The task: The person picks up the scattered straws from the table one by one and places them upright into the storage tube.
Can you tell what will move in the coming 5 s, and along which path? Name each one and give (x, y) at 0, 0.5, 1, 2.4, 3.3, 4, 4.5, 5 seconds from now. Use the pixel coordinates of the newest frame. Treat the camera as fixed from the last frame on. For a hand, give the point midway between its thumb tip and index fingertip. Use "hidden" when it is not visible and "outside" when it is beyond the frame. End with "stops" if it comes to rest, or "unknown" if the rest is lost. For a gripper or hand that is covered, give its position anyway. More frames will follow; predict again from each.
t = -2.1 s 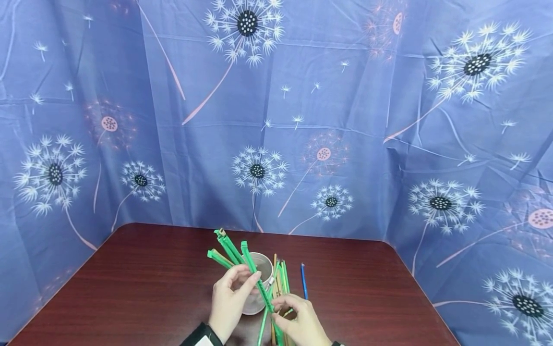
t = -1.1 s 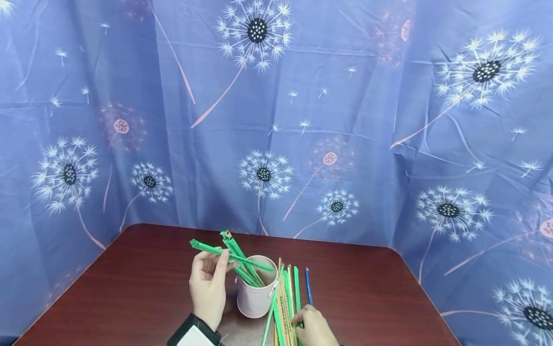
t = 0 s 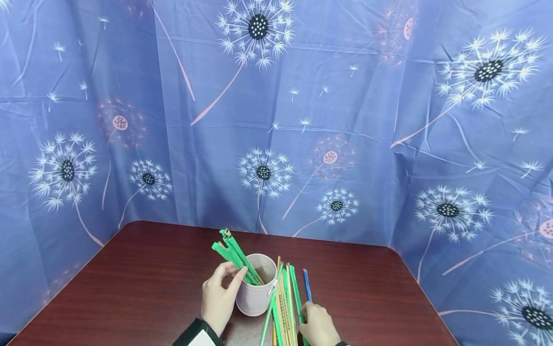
green paper-wrapped straw: (297, 300) (298, 301) (299, 301) (263, 293) (237, 266) (231, 263) (237, 264) (237, 263)
left hand: (245, 268) (245, 271) (245, 276) (267, 279) (242, 261) (237, 258) (247, 265) (250, 277)
right hand: (304, 321) (305, 321) (306, 315) (275, 312) (295, 325) (291, 330) (296, 335) (297, 336)

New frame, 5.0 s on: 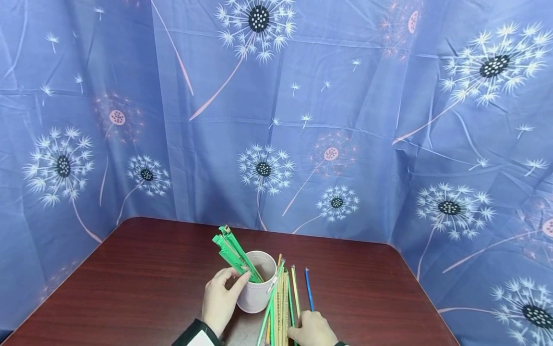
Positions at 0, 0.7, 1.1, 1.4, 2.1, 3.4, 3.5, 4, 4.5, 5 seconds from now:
green paper-wrapped straw: (290, 303) (292, 303) (295, 298) (295, 288) (283, 281) (267, 284) (264, 279) (245, 259) (224, 249) (230, 255)
left hand: (250, 275) (248, 275) (247, 278) (249, 280) (273, 285) (273, 280) (270, 277) (250, 259) (234, 251) (237, 259)
right hand: (297, 333) (300, 324) (299, 319) (295, 310) (282, 308) (274, 312) (275, 310) (288, 302) (298, 296) (302, 301)

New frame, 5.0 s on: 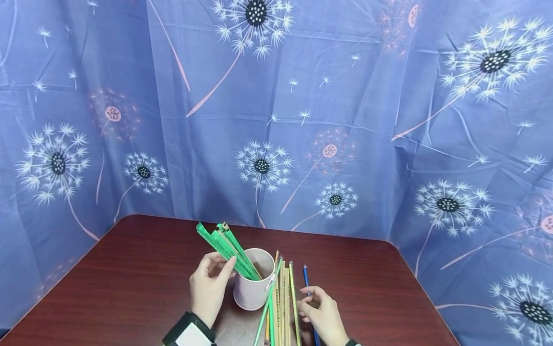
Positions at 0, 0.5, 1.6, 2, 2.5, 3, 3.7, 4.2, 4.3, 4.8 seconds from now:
green paper-wrapped straw: (271, 313) (271, 313) (275, 314) (281, 309) (295, 294) (297, 290) (278, 286) (265, 288) (264, 289) (252, 272)
left hand: (235, 256) (242, 270) (247, 281) (261, 293) (274, 297) (282, 299) (277, 283) (268, 272) (265, 271) (253, 262)
right hand: (301, 298) (292, 315) (283, 339) (285, 329) (290, 307) (293, 302) (279, 307) (272, 314) (272, 315) (272, 310)

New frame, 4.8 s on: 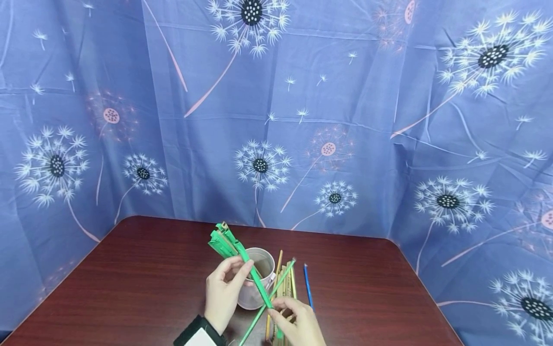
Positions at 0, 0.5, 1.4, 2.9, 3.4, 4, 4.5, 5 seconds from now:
green paper-wrapped straw: (251, 271) (232, 259) (233, 261) (238, 265) hidden hidden hidden hidden
blue straw: (310, 298) (310, 298) (310, 304) (305, 307) (307, 300) (297, 290) (277, 292) (272, 294)
left hand: (252, 261) (220, 239) (225, 250) (243, 267) (242, 270) (261, 277) (273, 280) (273, 281)
right hand: (272, 309) (293, 302) (315, 311) (313, 321) (312, 312) (301, 300) (283, 303) (279, 305)

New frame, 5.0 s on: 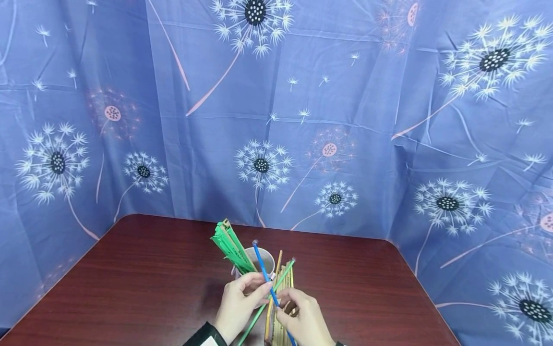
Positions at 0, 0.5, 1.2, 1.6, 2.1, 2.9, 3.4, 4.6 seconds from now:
blue straw: (273, 293) (250, 265) (218, 250) (213, 249) (221, 250) (238, 258) stops
yellow straw: (295, 303) (295, 303) (295, 303) (294, 303) (298, 302) (301, 302) (302, 301) (277, 285)
left hand: (273, 280) (247, 257) (213, 245) (207, 244) (217, 248) (240, 263) (238, 263) (268, 277)
right hand: (279, 305) (286, 309) (298, 314) (297, 316) (305, 321) (309, 322) (307, 315) (284, 304)

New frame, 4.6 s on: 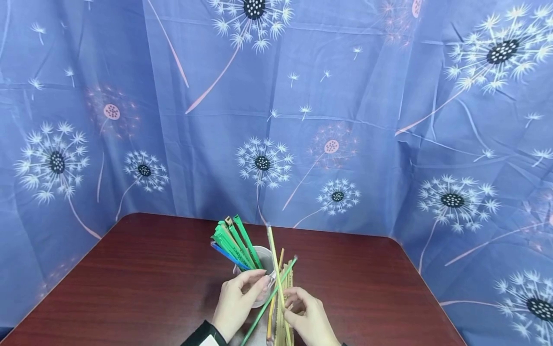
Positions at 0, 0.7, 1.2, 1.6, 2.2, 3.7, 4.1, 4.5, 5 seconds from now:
yellow straw: (279, 284) (258, 275) (237, 260) (209, 250) (219, 255) (226, 254) stops
light green straw in clear wrap: (269, 301) (269, 301) (269, 301) (267, 302) (280, 302) (284, 290) (272, 283) (264, 285) (260, 288)
left hand: (270, 276) (259, 263) (226, 245) (198, 242) (214, 248) (235, 264) (255, 276) (261, 274) (261, 278)
right hand: (287, 303) (279, 309) (280, 304) (271, 304) (279, 307) (288, 289) (274, 285) (267, 294) (263, 300)

